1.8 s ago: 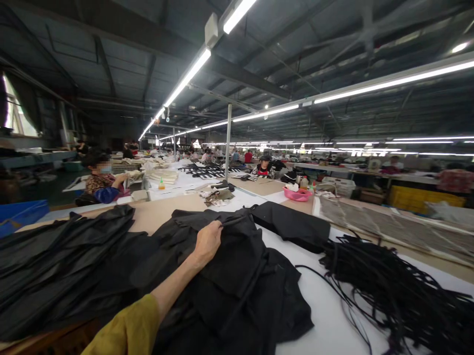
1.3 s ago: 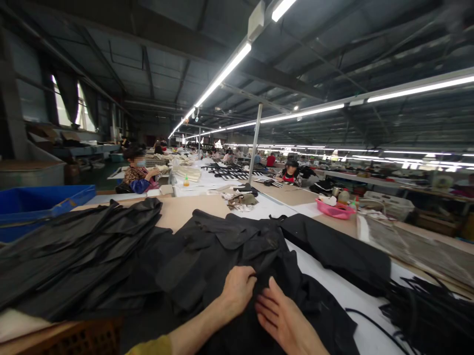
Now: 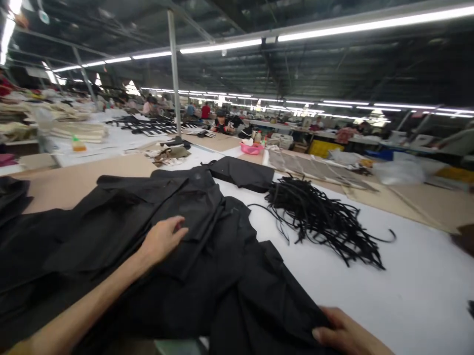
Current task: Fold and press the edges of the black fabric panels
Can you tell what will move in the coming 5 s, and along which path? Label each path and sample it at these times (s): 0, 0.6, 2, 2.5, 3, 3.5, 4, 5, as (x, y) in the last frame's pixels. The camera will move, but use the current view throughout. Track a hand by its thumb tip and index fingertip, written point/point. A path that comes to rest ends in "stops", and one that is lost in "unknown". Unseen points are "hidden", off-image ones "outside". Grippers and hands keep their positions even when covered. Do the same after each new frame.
black fabric panel with slit: (270, 306) outside (325, 332) (350, 349) outside outside outside outside
left hand: (185, 229)/(185, 224) (257, 277)/(248, 283) (250, 261)/(245, 260) (247, 256)/(238, 257) (281, 285)/(263, 289) (269, 277)/(263, 267) outside outside
right hand: (318, 335)/(313, 330) (265, 329)/(262, 303) (424, 312)/(428, 333) outside outside outside outside outside

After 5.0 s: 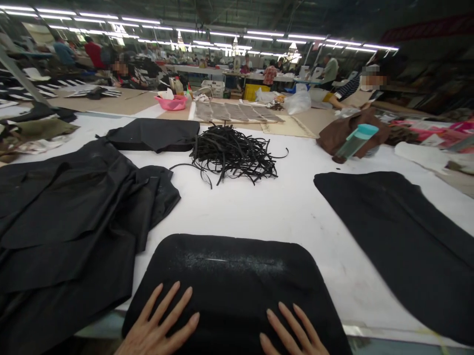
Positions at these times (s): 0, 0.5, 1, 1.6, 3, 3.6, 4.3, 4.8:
black fabric panel with slit: (233, 296) (236, 287) (232, 285) (238, 285) (223, 278) (224, 275) (229, 283) (229, 280)
left hand: (179, 334)/(200, 318) (164, 312)/(189, 310) (212, 240)/(218, 238) (213, 232)/(208, 241) (211, 225)/(208, 231) (223, 243)/(243, 241) (252, 226)/(254, 232) (250, 226)/(255, 231)

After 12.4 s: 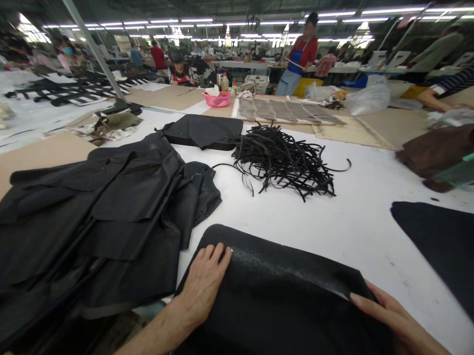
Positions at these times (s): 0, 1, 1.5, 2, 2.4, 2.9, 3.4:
black fabric panel with slit: (274, 306) (276, 307) (277, 306) (266, 300) (262, 297) stops
right hand: (353, 290)/(331, 267) (367, 303)/(361, 307) (369, 305)/(360, 300) (360, 306)/(351, 307) (335, 283)/(328, 285) (328, 283)/(326, 285) (330, 280)/(325, 284)

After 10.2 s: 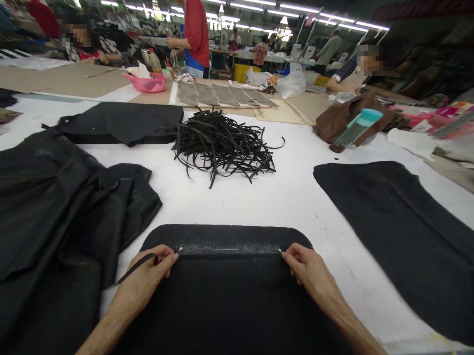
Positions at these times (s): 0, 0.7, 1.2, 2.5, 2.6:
left hand: (178, 253)/(169, 271) (173, 252)/(168, 265) (174, 249)/(169, 264) (157, 286)/(180, 263) (157, 288)/(181, 264)

